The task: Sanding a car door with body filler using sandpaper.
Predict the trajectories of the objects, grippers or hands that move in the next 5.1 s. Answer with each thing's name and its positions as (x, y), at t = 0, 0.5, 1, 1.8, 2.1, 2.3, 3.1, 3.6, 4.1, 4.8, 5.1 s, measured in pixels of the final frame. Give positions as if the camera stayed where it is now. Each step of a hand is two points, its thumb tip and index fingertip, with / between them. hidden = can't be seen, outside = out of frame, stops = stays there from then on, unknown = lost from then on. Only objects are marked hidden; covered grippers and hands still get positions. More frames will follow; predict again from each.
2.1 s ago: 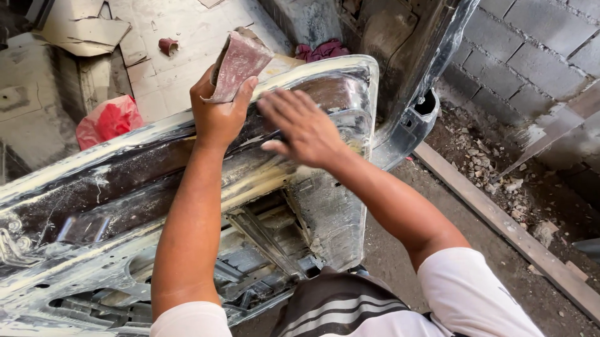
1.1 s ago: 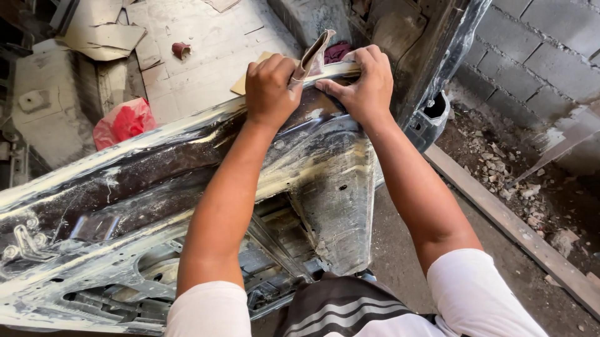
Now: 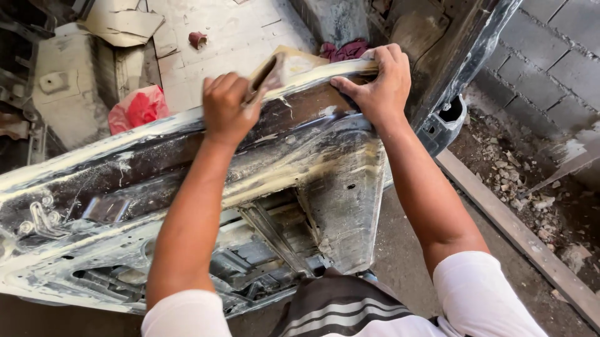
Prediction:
folded reddish sandpaper: (266, 79) (300, 85) (304, 106) (325, 90) (304, 94) (309, 97) (314, 94) (326, 91) (343, 86) (333, 97) (330, 95)
left hand: (265, 85)/(253, 94) (294, 81)/(285, 87) (284, 90)/(284, 89) (317, 90)/(312, 81) (310, 93)/(303, 84) (303, 93)/(297, 84) (317, 94)/(309, 82) (329, 91)/(322, 79) (330, 88)/(329, 78) (324, 95)/(321, 86) (314, 84)/(318, 84)
right hand: (336, 79)/(367, 61) (337, 79)/(368, 60) (338, 79)/(367, 59) (342, 80)/(366, 58) (338, 81)/(365, 59) (341, 81)/(366, 58) (345, 82)/(366, 59) stops

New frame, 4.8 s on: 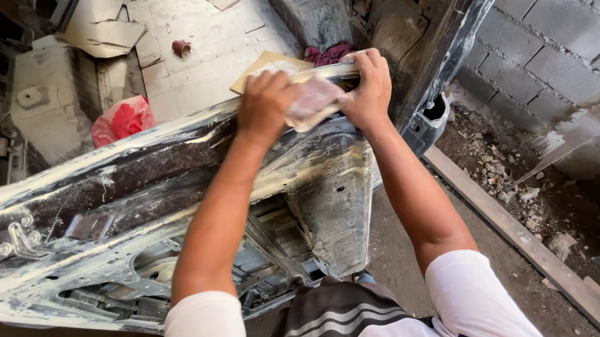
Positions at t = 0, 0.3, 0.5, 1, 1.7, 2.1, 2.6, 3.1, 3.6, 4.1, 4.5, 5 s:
folded reddish sandpaper: (313, 102) (311, 100) (328, 97) (281, 106) (222, 108) (281, 118) (292, 111) (265, 115) (278, 115) (202, 127) (252, 128) (270, 115)
left hand: (305, 101)/(301, 91) (294, 90)/(299, 89) (304, 88)/(310, 86) (261, 118)/(267, 102) (234, 113)/(230, 108) (262, 105)/(268, 103) (275, 102)/(281, 95) (273, 114)/(265, 101) (277, 114)/(271, 100) (212, 118)/(212, 107) (249, 126)/(243, 111) (252, 109)/(259, 101)
right hand: (329, 84)/(345, 63) (324, 83)/(344, 64) (328, 84)/(344, 65) (327, 90)/(352, 53) (323, 115)/(339, 73) (316, 110)/(324, 62) (309, 110)/(314, 68) (297, 110)/(318, 66) (306, 111)/(319, 66) (293, 107)/(315, 67) (283, 117)/(303, 74) (291, 113)/(296, 75)

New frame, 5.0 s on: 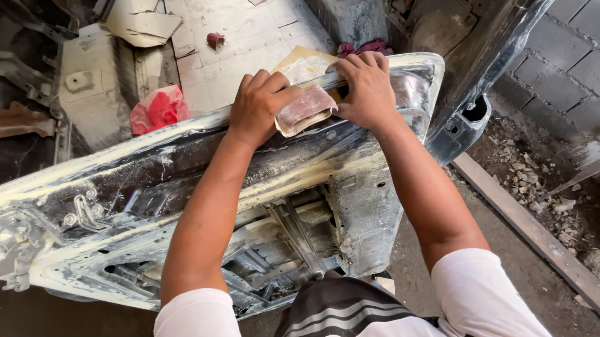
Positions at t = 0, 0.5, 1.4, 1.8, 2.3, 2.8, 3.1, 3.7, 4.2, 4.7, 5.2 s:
folded reddish sandpaper: (305, 110) (303, 113) (215, 125) (219, 118) (307, 101) (319, 81) (280, 86) (316, 75) (321, 76) (144, 138) (158, 133)
left hand: (287, 103)/(295, 95) (299, 108)/(301, 95) (225, 127)/(223, 123) (226, 123)/(222, 120) (312, 95)/(294, 94) (316, 75)/(304, 85) (277, 83)/(268, 98) (307, 74)/(300, 88) (307, 83)/(302, 89) (161, 137)/(148, 124) (170, 136)/(160, 136)
right hand: (326, 108)/(333, 71) (329, 108)/(335, 69) (246, 163)/(259, 117) (331, 98)/(350, 69) (317, 95)/(335, 69) (316, 103)/(339, 53) (308, 104)/(337, 50) (305, 110)/(334, 48) (309, 108)/(334, 46) (265, 117)/(277, 85) (289, 95)/(298, 72)

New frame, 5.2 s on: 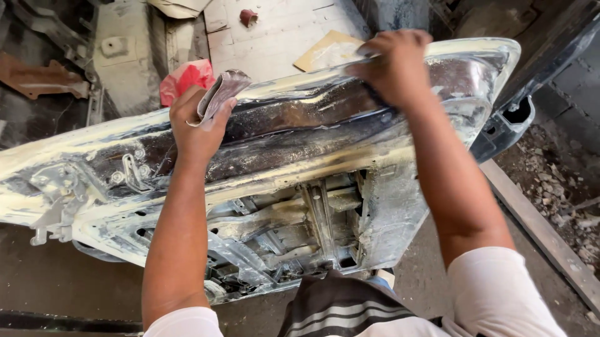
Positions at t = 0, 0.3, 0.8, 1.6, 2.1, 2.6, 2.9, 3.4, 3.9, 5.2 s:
folded reddish sandpaper: (221, 95) (244, 89) (253, 84) (315, 57) (299, 52) (321, 56) (329, 55) (379, 49) (431, 35) (307, 76)
left hand: (233, 99)/(223, 98) (253, 94)/(244, 93) (262, 90)/(255, 87) (323, 68)/(318, 63) (315, 62)/(306, 55) (336, 64)/(328, 57) (341, 64)/(336, 58) (373, 60)/(362, 60) (411, 50)/(407, 51) (308, 75)/(292, 83)
right hand: (352, 72)/(365, 50) (345, 74)/(365, 26) (317, 92)/(364, 20) (327, 122)/(331, 81) (471, 60)/(518, 33) (377, 101)/(396, 53) (456, 72)/(491, 34) (411, 68)/(452, 14) (414, 77)/(470, 1) (426, 76)/(471, 22)

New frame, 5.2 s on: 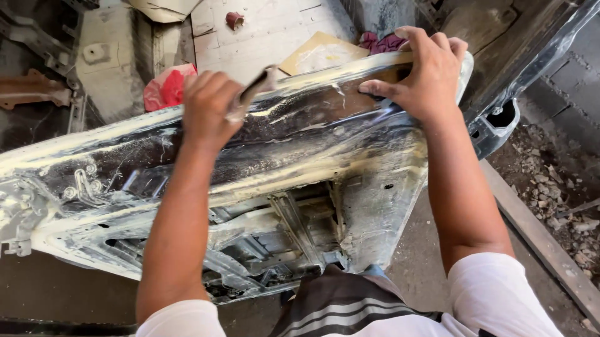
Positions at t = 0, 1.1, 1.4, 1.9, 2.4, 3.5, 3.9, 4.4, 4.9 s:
folded reddish sandpaper: (253, 92) (231, 117) (277, 106) (281, 104) (274, 105) (252, 112) (228, 107) (246, 96) (167, 100)
left hand: (254, 91)/(238, 99) (237, 107)/(223, 111) (264, 100)/(258, 99) (274, 93)/(261, 100) (264, 99)/(257, 95) (257, 106)/(241, 106) (242, 104)/(226, 111) (246, 94)/(234, 107) (177, 97)/(167, 92)
right hand: (368, 88)/(404, 35) (290, 111)/(312, 80) (294, 110)/(312, 78) (292, 109)/(313, 80) (291, 105)/(311, 81) (290, 109)/(311, 64) (290, 107)/(312, 63) (292, 108)/(315, 62) (290, 107)/(312, 68)

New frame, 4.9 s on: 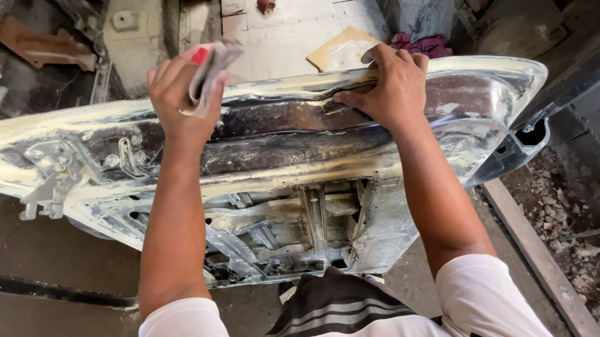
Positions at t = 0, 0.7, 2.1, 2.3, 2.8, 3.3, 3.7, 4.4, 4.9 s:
folded reddish sandpaper: (212, 76) (307, 109) (289, 119) (294, 115) (301, 119) (309, 116) (326, 117) (338, 120) (338, 116)
left hand: (224, 74)/(213, 67) (304, 113)/(297, 90) (266, 105)/(276, 94) (270, 116)/(282, 99) (274, 113)/(284, 96) (280, 106)/(291, 92) (299, 110)/(308, 91) (309, 108)/(317, 92) (311, 107)/(320, 90)
right hand: (337, 100)/(369, 61) (340, 98)/(363, 66) (316, 104)/(303, 93) (316, 103)/(307, 91) (321, 110)/(306, 89) (327, 103)/(316, 87) (339, 104)/(330, 87) (352, 105)/(345, 85) (353, 101)/(344, 83)

